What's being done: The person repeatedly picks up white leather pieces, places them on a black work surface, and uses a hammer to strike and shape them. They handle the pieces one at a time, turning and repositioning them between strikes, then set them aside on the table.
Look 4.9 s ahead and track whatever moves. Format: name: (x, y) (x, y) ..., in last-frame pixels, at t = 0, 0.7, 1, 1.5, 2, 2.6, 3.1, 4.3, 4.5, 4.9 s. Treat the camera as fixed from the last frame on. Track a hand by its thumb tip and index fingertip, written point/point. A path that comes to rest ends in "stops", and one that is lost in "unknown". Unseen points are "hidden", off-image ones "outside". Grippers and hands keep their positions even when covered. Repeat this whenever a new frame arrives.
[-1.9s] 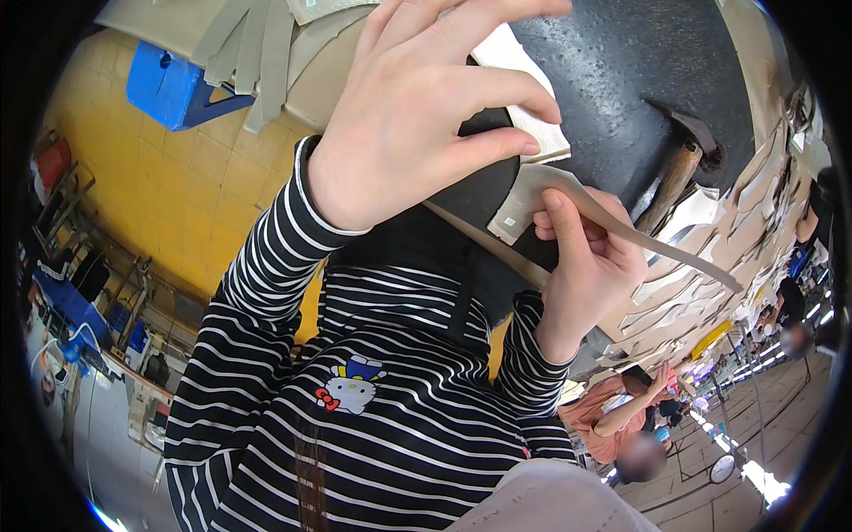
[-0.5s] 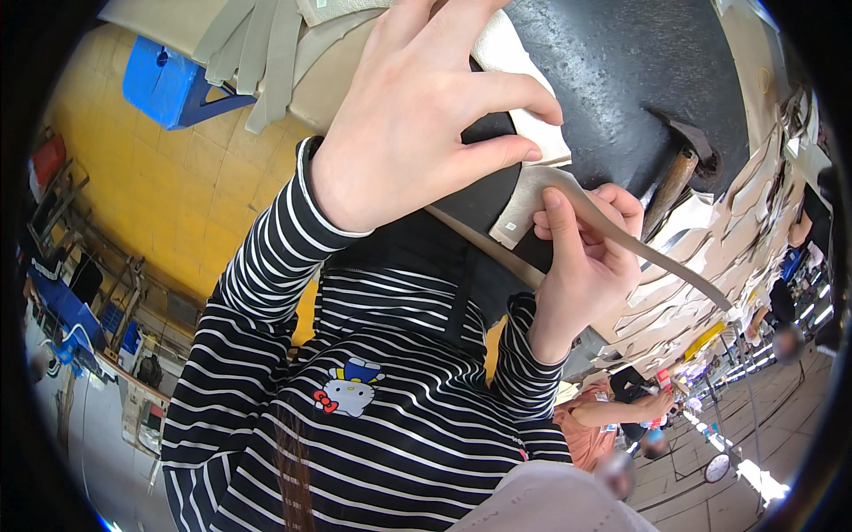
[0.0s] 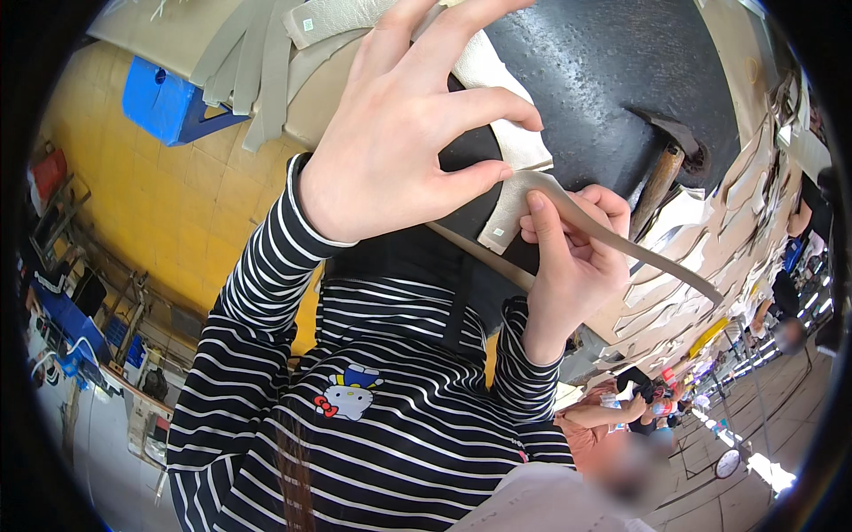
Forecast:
left hand: (504, 154)/(536, 122) (511, 162)/(544, 130) (513, 163)/(542, 128) (516, 163)/(542, 138) (519, 159)/(543, 137) (520, 150)/(541, 132) (517, 153)/(538, 137) (505, 151)/(520, 139) (503, 151)/(518, 139) (500, 158)/(517, 147)

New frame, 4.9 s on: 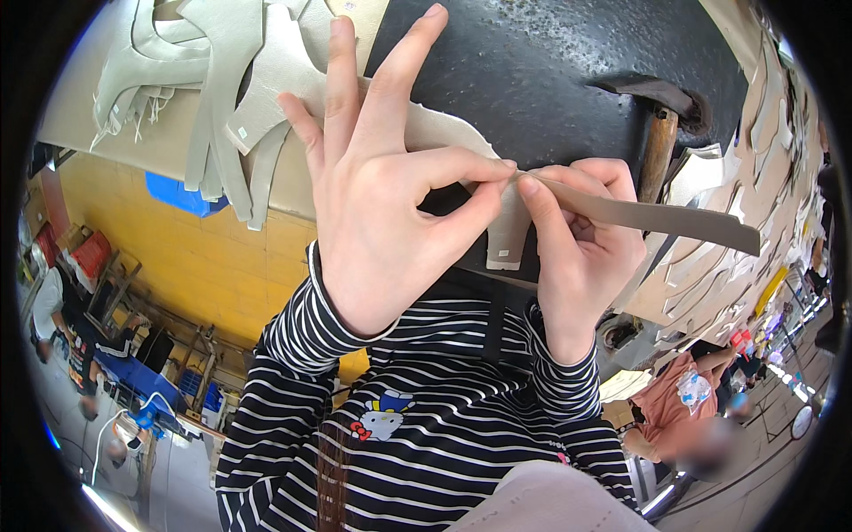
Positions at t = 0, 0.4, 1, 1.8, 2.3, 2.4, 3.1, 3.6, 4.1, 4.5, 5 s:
joined branching leather piece: (513, 184) (512, 182) (511, 184) (500, 235) (553, 337) (557, 353) (613, 406) stops
blue thread snips: hidden hidden hidden (782, 175) (735, 85) (733, 75) (646, 450) (642, 447) (645, 452) (646, 453) (640, 442)
left hand: (475, 180)/(488, 164) (479, 185)/(492, 171) (479, 180)/(491, 165) (461, 263)/(455, 211) (558, 351)/(570, 304) (567, 368)/(579, 321) (618, 414)/(634, 370) (612, 411)/(630, 368) stops
right hand: (527, 183)/(534, 173) (526, 183)/(536, 174) (526, 178)/(538, 170) (584, 229)/(567, 212) (740, 90)/(739, 88) (732, 85)/(726, 88) (626, 398)/(633, 354) (609, 397)/(624, 371) (609, 404)/(623, 379) (615, 407)/(621, 381) (610, 400)/(614, 370)

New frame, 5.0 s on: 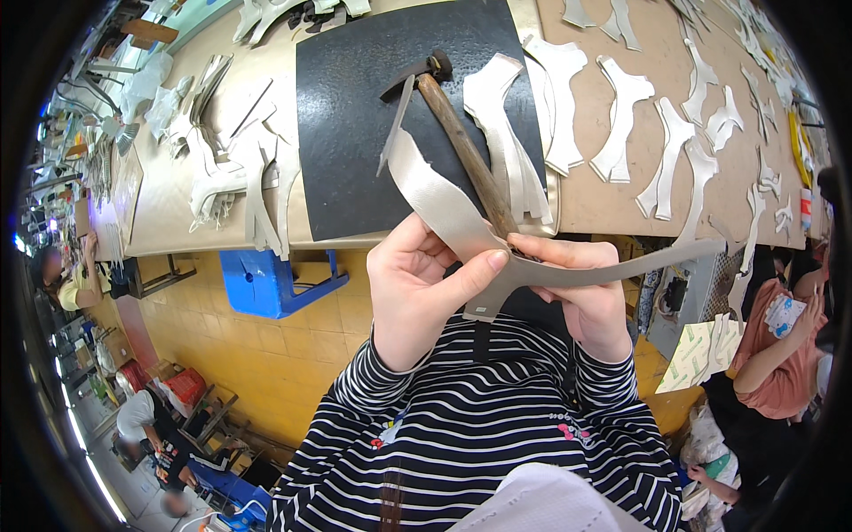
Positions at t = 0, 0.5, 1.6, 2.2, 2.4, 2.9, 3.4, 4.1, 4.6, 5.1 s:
joined branching leather piece: (493, 255) (492, 251) (492, 248) (489, 257) (489, 259) (488, 263) (488, 267) (487, 266) (437, 199) (360, 172)
wooden-handled hammer: (457, 136) (457, 136) (457, 136) (457, 136) (457, 136) (457, 136) (457, 136) (457, 136) (457, 136) (440, 107)
blue thread snips: (520, 254) (520, 251) (519, 248) (530, 263) (539, 268) (535, 271) (538, 274) (529, 273) (528, 76) (465, 40)
left hand: (498, 262)/(482, 217) (497, 258)/(480, 217) (498, 254)/(483, 214) (495, 267)/(479, 222) (497, 272)/(481, 227) (494, 276)/(478, 231) (496, 279)/(478, 235) (497, 278)/(473, 235) (438, 226)/(411, 171) (376, 190)/(383, 182)
right hand: (534, 273)/(509, 239) (528, 268)/(508, 234) (530, 268)/(513, 235) (525, 273)/(518, 241) (523, 275)/(518, 246) (525, 277)/(514, 252) (521, 284)/(515, 254) (522, 278)/(515, 251) (520, 80)/(519, 59) (474, 162)/(468, 109)

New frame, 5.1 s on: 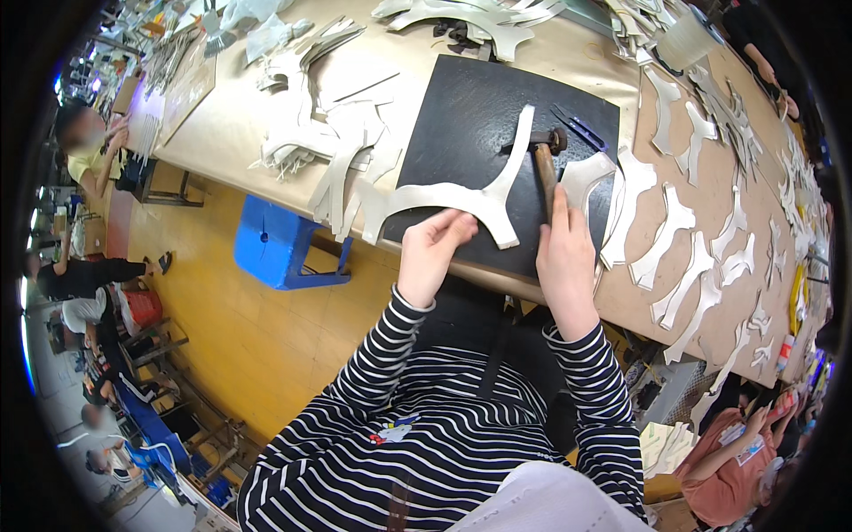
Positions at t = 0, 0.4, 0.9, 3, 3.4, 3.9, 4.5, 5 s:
wooden-handled hammer: (547, 177) (641, 176) (569, 208) (508, 193) stops
bundle of grey-beige leather pieces: (349, 162) (349, 162) (349, 162) (349, 162) (349, 162) (349, 162) (349, 158) (367, 141)
stack of white leather pieces: (583, 184) (583, 184) (583, 184) (583, 184) (583, 184) (592, 186) (552, 209) (564, 210)
left hand: (462, 219)/(466, 214) (459, 223)/(462, 210) (451, 222)/(454, 211) (201, 99)/outside (150, 143)/(173, 65) (94, 211)/(102, 144) (350, 206)/(336, 187) (365, 166)/(343, 160)
right hand: (544, 230)/(560, 186) (628, 233)/(648, 192) (558, 266)/(573, 217) (593, 360)/(601, 346) (608, 319)/(612, 302) (561, 182)/(559, 182) (547, 205)/(563, 189) (592, 230)/(607, 203)

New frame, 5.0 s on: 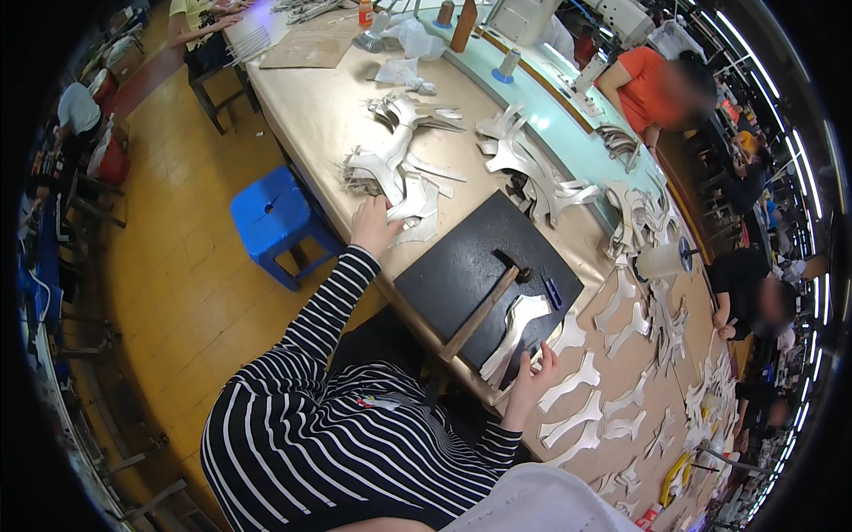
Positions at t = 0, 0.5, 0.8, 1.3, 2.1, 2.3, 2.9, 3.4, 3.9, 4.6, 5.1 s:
bundle of grey-beige leather pieces: (410, 206) (424, 208) (415, 229) (499, 259) (532, 343) (526, 349) (521, 359) (518, 362) (513, 368) (505, 334) (516, 342)
left hand: (399, 222)/(388, 207) (406, 236)/(399, 225) (398, 251)/(395, 235) (476, 295)/(479, 266) (495, 369)/(508, 335) (485, 364)/(497, 346) (479, 358)/(495, 349) (483, 359)/(494, 355) (477, 368)/(489, 364) (480, 365)/(489, 329) (478, 372)/(488, 338)
right hand: (523, 354)/(542, 342) (512, 360)/(519, 350) (490, 360)/(497, 347) (510, 356)/(526, 337) (544, 374)/(563, 359) (539, 384)/(547, 372) (555, 394)/(555, 379) (549, 392)/(544, 377) (542, 382)/(536, 369) (527, 369)/(537, 352) (515, 374)/(536, 356)

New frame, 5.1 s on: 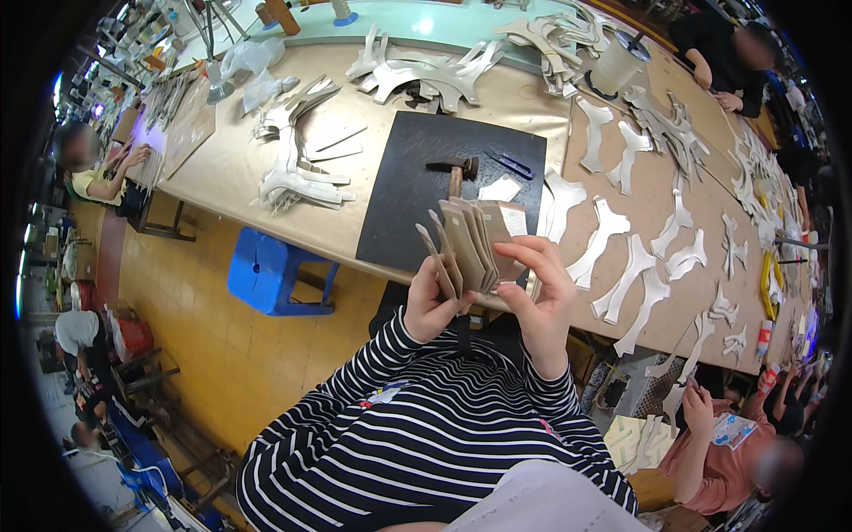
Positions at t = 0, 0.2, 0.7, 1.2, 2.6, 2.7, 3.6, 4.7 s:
bundle of grey-beige leather pieces: (473, 247) (472, 246) (490, 251) (503, 270) (433, 235) (411, 226) (376, 217) (473, 176)
stack of white leather pieces: (501, 193) (501, 193) (501, 193) (501, 193) (501, 193) (501, 193) (497, 212) (561, 306)
single grey-beige leather piece: hidden hidden hidden hidden (536, 266) (506, 231) (477, 224) (529, 237)
left hand: (469, 296)/(457, 257) (472, 293)/(462, 257) (486, 301)/(481, 267) (480, 307)/(488, 284) (440, 270)/(429, 240) (429, 256)/(414, 230) (400, 240)/(387, 229) (481, 206)/(462, 169)
right hand: (490, 282)/(501, 250) (495, 280)/(504, 249) (519, 268)/(512, 249) (525, 249)/(538, 257) (577, 253)/(566, 244) (527, 216)/(524, 207) (485, 231)/(492, 221) (522, 259)/(512, 249)

